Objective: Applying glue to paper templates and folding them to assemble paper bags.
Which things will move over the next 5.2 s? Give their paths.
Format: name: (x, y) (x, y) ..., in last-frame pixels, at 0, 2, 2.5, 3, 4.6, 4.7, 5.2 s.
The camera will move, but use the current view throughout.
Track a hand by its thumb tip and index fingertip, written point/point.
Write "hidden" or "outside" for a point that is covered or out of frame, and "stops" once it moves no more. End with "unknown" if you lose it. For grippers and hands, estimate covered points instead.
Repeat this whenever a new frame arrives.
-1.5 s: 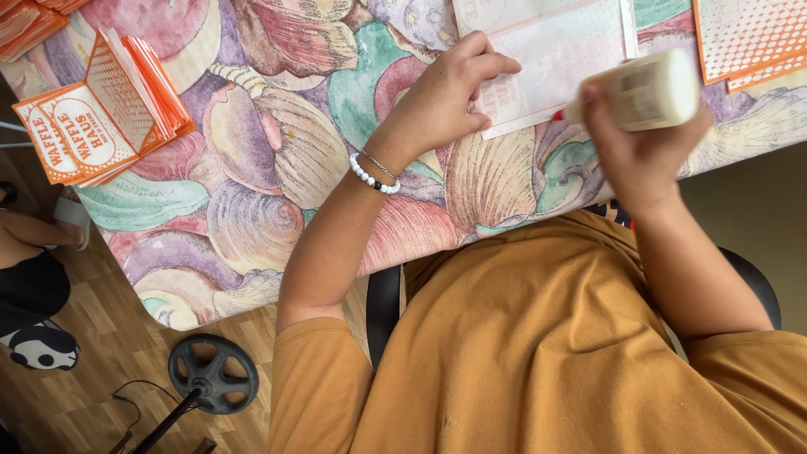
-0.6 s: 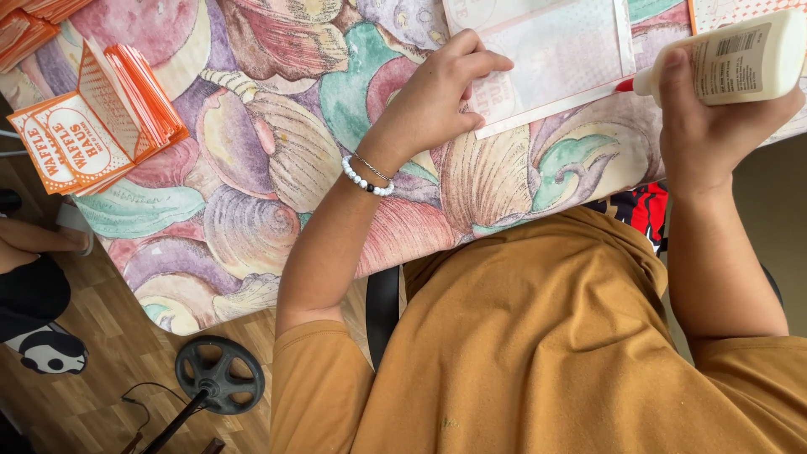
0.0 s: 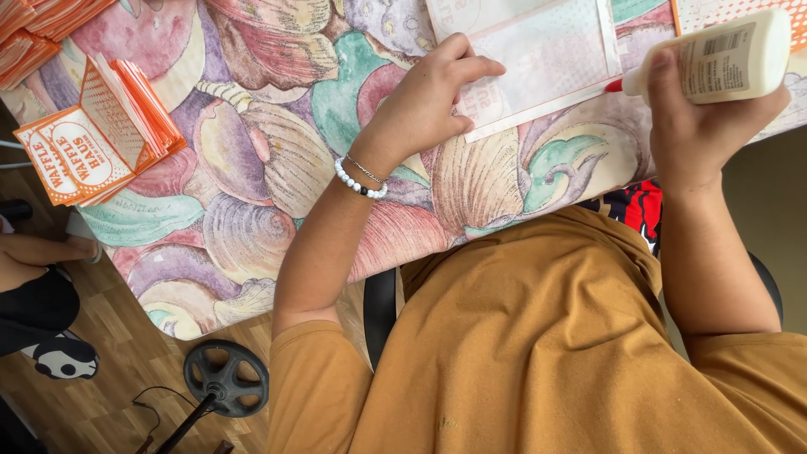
orange and white Waffle Haus paper bag: (527, 53) (540, 57) (599, 252) (599, 252) (606, 123) (605, 120) (588, 32)
left hand: (463, 121)/(502, 70) (458, 67)/outside (602, 133)/(620, 44) (649, 49)/outside unknown

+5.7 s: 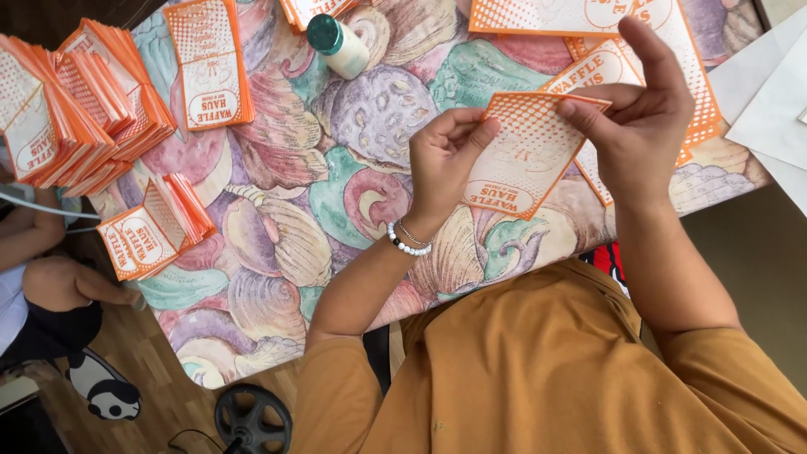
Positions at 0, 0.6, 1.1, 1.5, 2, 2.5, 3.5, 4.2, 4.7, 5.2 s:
orange and white Waffle Haus paper bag: (530, 149) (488, 125) (472, 139) (467, 144) (492, 140) (488, 123) (482, 103) (529, 159) (528, 167) (533, 166)
left hand: (495, 127)/(486, 112) (419, 102)/(412, 94) (383, 115)/(378, 107) (344, 106)/(356, 98) (399, 121)/(401, 104) (405, 136)/(395, 118) (384, 140)/(384, 127) (423, 191)/(420, 174) (423, 195)/(423, 186) (422, 192)/(424, 182)
right hand: (556, 107)/(620, 26) (514, 58)/outside (486, 61)/outside (474, 30)/outside (486, 39)/outside (501, 40)/outside (533, 124)/outside (584, 136)/(660, 52) (594, 138)/(683, 60) (588, 132)/(660, 55)

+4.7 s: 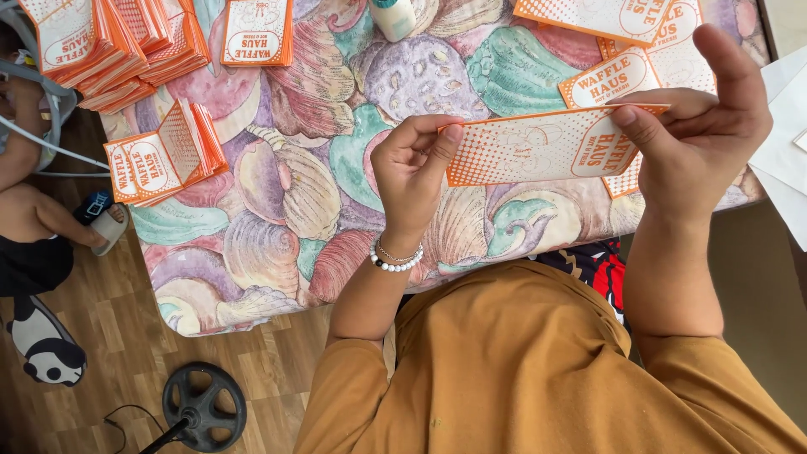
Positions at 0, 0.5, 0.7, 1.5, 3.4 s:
orange and white Waffle Haus paper bag: (545, 146) (548, 149) (543, 143) (528, 144) (526, 183)
left hand: (457, 129)/(457, 124) (455, 130)/(456, 124) (453, 129)/(455, 121) (397, 225)/(391, 216) unknown
right hand: (617, 107)/(708, 37) (612, 103)/(686, 37) (604, 95)/(662, 38) (542, 98)/(543, 102) (654, 269)/(683, 265)

